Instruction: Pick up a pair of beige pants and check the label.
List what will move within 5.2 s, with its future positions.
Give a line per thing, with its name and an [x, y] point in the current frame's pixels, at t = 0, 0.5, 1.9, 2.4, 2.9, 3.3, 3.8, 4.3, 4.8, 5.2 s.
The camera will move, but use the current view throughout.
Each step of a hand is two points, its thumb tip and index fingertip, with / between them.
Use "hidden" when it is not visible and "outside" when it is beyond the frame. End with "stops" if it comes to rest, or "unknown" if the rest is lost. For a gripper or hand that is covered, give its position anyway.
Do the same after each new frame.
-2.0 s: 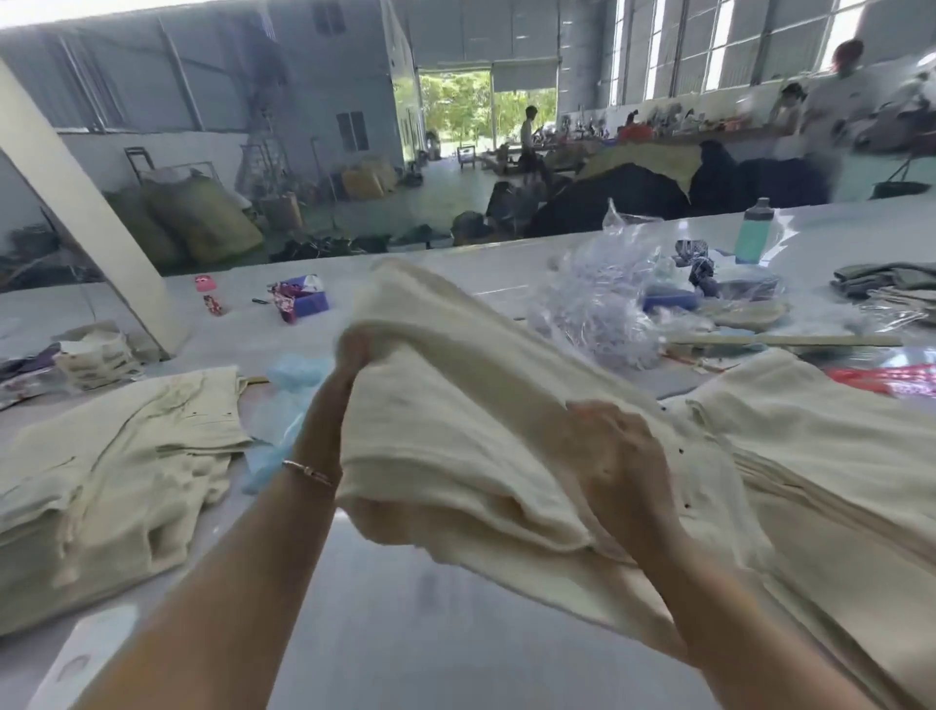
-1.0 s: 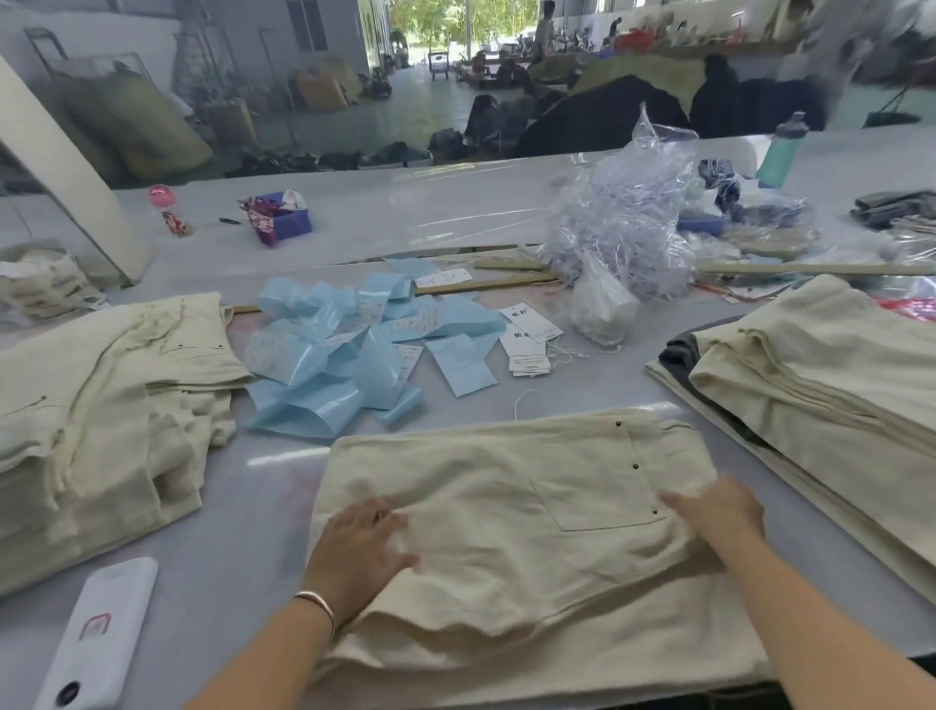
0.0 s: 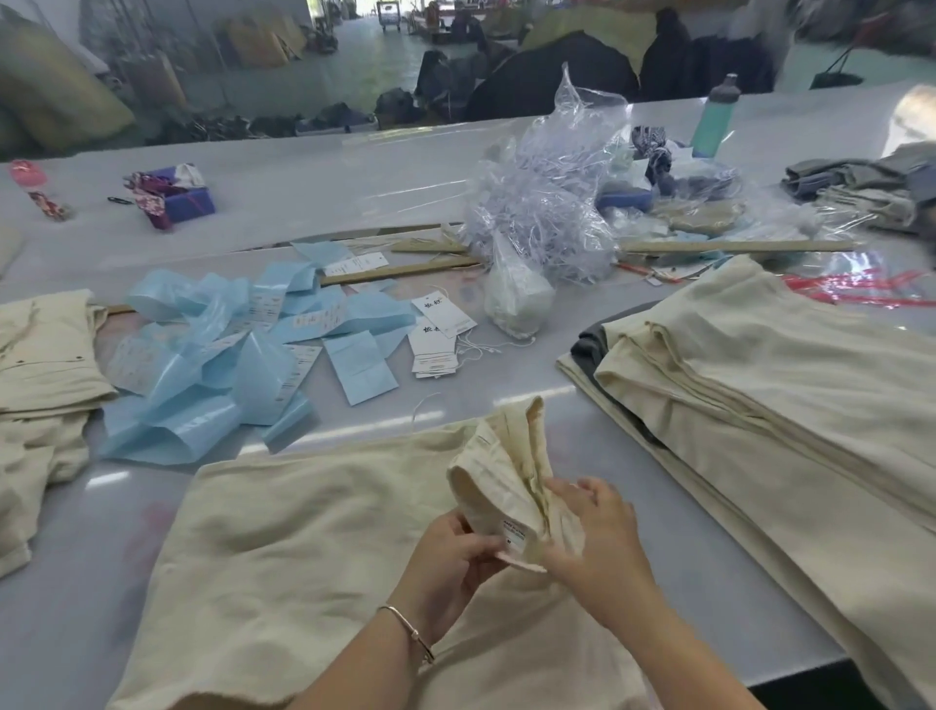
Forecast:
beige pants: [388, 571] [361, 585] [422, 537] stops
blue sticker backing strip: [168, 392] [168, 392] [168, 392] [155, 393] [136, 391] [124, 388] [139, 384] [170, 396] stops
small printed size sticker: hidden hidden [134, 380] [134, 384] [115, 384] [104, 380] [45, 356] [65, 379] [328, 337] [392, 326]
left hand: [503, 547]/[517, 519] [516, 531]/[517, 504] [84, 425]/[95, 415] [107, 372]/[102, 365] [83, 366]/[79, 362] [76, 364]/[70, 357] [10, 358]/[12, 359] [33, 367]/[21, 359] [318, 345]/[308, 338] [383, 334]/[384, 333]
right hand: [539, 534]/[536, 477] [529, 518]/[518, 496] [140, 364]/[169, 340] [146, 376]/[124, 364] [99, 348]/[103, 351] [85, 346]/[93, 347] [114, 327]/[125, 346] [30, 336]/[54, 350] [338, 338]/[337, 331] [445, 333]/[448, 317]

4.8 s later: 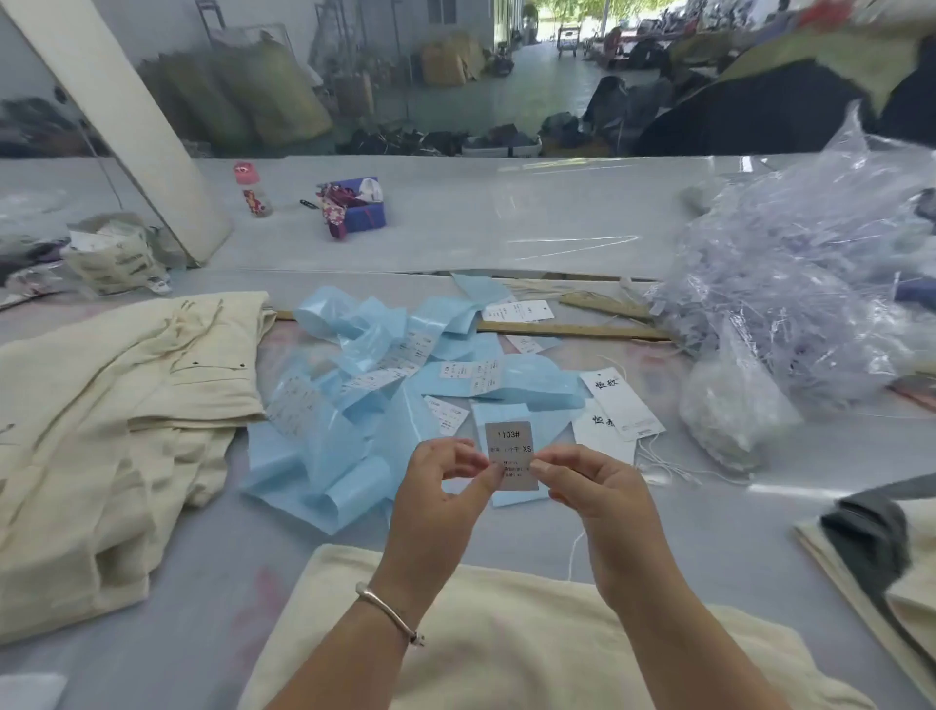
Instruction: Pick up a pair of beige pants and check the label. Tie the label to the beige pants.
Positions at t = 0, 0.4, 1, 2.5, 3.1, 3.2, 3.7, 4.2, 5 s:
small printed size sticker: [509, 454] [578, 435] [545, 405] [479, 647] [562, 693] [564, 697] [577, 693] [592, 697] [613, 682]
white paper hang tag: [620, 403] [620, 403] [603, 396] [557, 700] [563, 701] [573, 694] [588, 673] [596, 651] [601, 685]
left hand: [497, 465]/[489, 457] [568, 448]/[573, 452] [559, 444]/[552, 417] outside outside outside outside outside outside/[549, 565]
right hand: [529, 470]/[533, 465] [647, 459]/[652, 435] [635, 412]/[638, 403] outside/[559, 677] outside/[578, 652] outside/[586, 653] outside/[609, 655] outside/[628, 653] outside/[625, 655]

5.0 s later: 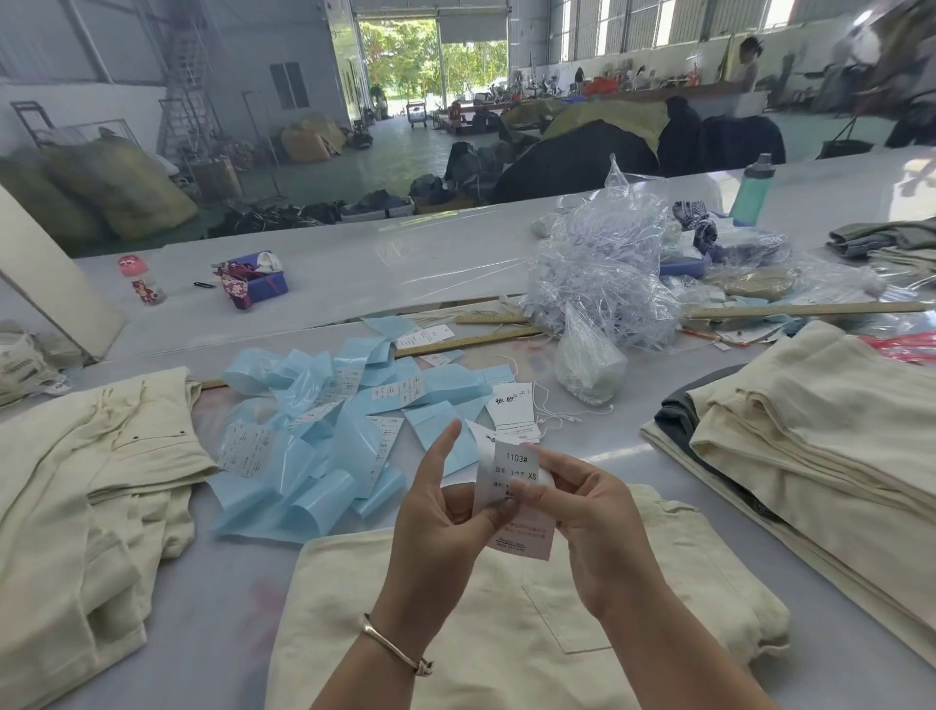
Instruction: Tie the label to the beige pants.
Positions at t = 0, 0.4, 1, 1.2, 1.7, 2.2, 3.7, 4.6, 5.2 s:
small printed size sticker: [513, 473] [520, 491] [542, 489] [551, 497] [520, 502] [512, 505] [485, 539] [471, 536] [432, 611]
white paper hang tag: [513, 490] [522, 497] [542, 491] [552, 499] [520, 497] [512, 501] [483, 533] [472, 535] [432, 603]
thin white tag string: hidden hidden hidden hidden [582, 406] [563, 414] [568, 415] [511, 462] [448, 516]
left hand: [520, 501]/[466, 419] [526, 518]/[479, 445] [541, 468]/[536, 470] [557, 495]/[544, 476] [521, 484]/[517, 477] [512, 488]/[507, 479] [490, 518]/[478, 510] [474, 489]/[472, 495] [433, 523]/[443, 504]
right hand: [515, 492]/[513, 450] [528, 464]/[534, 438] [544, 451]/[541, 439] [551, 462]/[546, 451] [595, 430]/[592, 421] [575, 415]/[579, 417] [582, 424]/[581, 413] [514, 462]/[512, 466] [452, 513]/[461, 535]

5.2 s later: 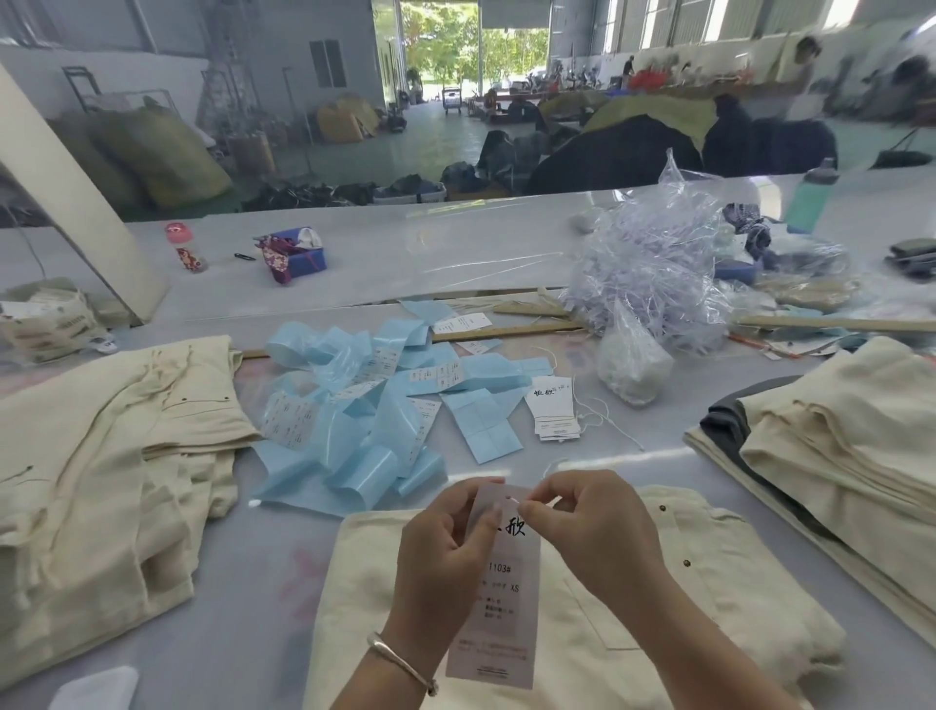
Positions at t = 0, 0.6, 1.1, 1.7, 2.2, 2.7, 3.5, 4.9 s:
beige pants: [563, 622] [563, 622] [563, 622] [563, 622] [563, 622] [482, 591] [492, 583] [578, 571]
small printed size sticker: [497, 593] [482, 632] [643, 624] [830, 615] hidden hidden hidden hidden
white paper hang tag: [497, 586] [482, 629] [532, 573] [830, 610] [864, 580] [886, 559] [840, 564] [772, 549]
thin white tag string: [518, 501] [492, 531] [559, 523] [793, 500] [847, 442] [782, 527] [727, 491] [737, 494]
left hand: [500, 506]/[508, 488] [495, 537]/[513, 536] [551, 535]/[549, 527] [776, 503]/[775, 487] [719, 549]/[726, 543] [730, 500]/[715, 499] [711, 491]/[724, 489] [715, 488]/[726, 483]
right hand: [518, 498]/[528, 521] [500, 527]/[513, 548] [546, 539]/[545, 554] [779, 512]/[791, 522] [848, 446]/[854, 450] [778, 531]/[772, 538] [719, 494]/[714, 507] [741, 542]/[756, 545]

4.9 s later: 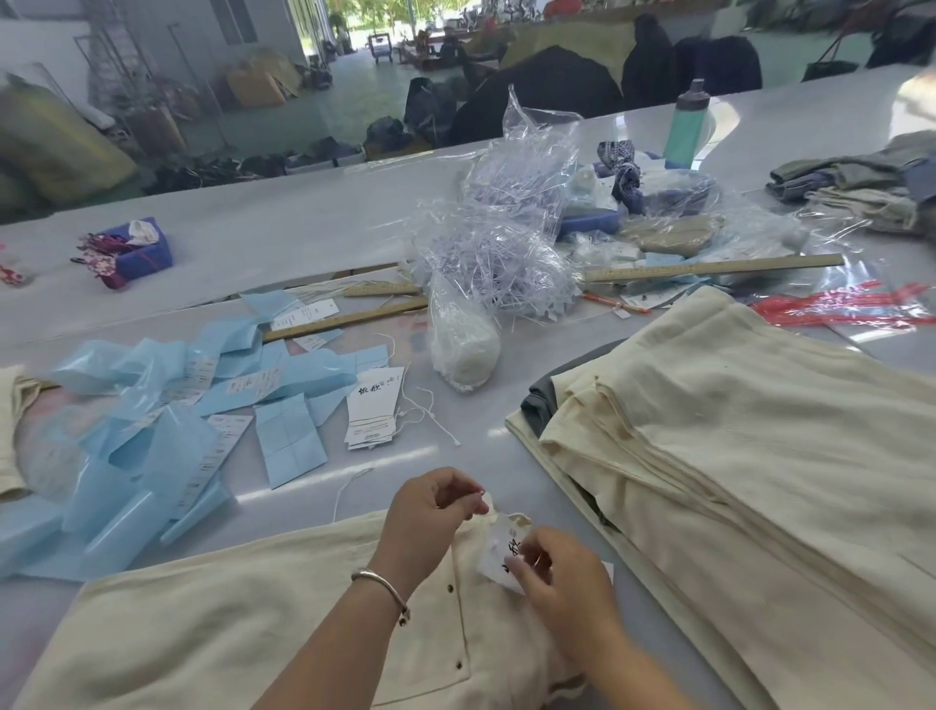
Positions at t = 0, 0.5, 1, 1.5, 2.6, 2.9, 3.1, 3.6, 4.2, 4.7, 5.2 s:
beige pants: [300, 622] [300, 622] [300, 622] [300, 622] [300, 622] [300, 622] [300, 622] [300, 622] [290, 685] outside [803, 696]
white paper hang tag: [534, 564] [582, 572] [561, 594] [562, 591] [564, 608] [565, 620] [548, 588] [540, 593] [532, 597] outside outside
thin white tag string: [490, 509] [487, 515] [515, 510] [519, 500] [524, 503] [525, 502] [515, 504] hidden hidden hidden hidden
left hand: [476, 502]/[480, 498] [482, 515]/[482, 519] [506, 514]/[503, 517] [512, 498]/[515, 506] [522, 502]/[520, 512] [521, 504]/[523, 513] [519, 511]/[500, 508] [380, 536]/[372, 541] outside outside [519, 272]/[487, 301]
right hand: [503, 560]/[518, 562] [486, 538]/[486, 532] [521, 505]/[522, 517] [518, 497]/[515, 505] [517, 499]/[514, 508] [518, 499]/[512, 503] [516, 507]/[512, 511] [445, 519]/[452, 498] [304, 651]/[336, 538] [354, 684]/[363, 688] unknown

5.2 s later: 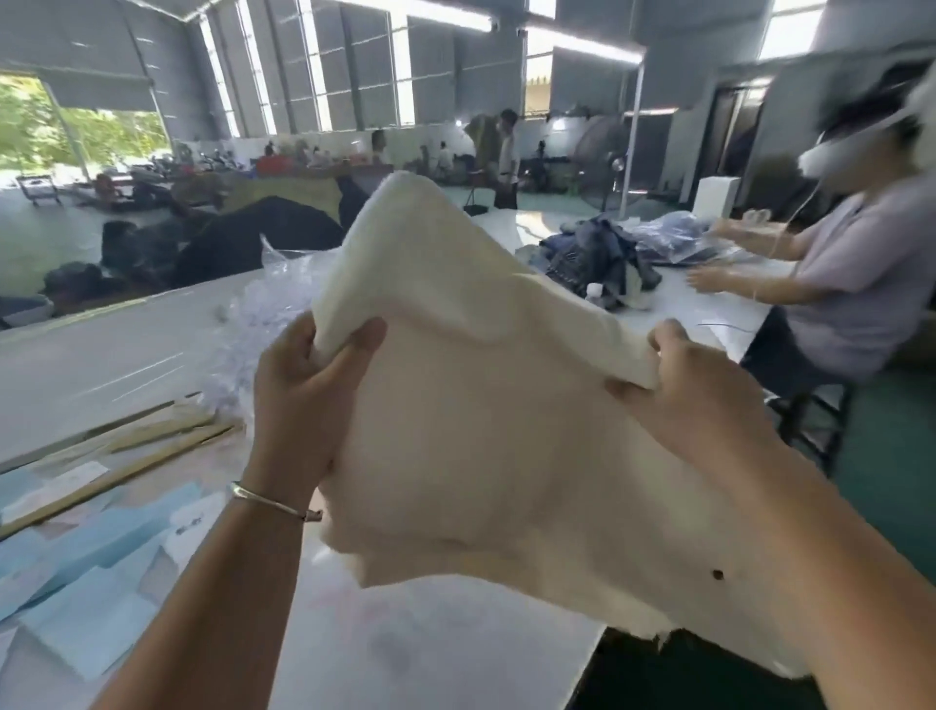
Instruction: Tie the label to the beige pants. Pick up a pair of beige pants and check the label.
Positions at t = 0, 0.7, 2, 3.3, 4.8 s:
beige pants: [505, 432] [584, 408] hidden hidden hidden
white paper hang tag: [655, 478] [786, 367] hidden hidden hidden
left hand: [377, 322]/[360, 342] [515, 421]/[513, 419] unknown
right hand: [601, 375]/[650, 351] [600, 421]/[590, 402] outside unknown

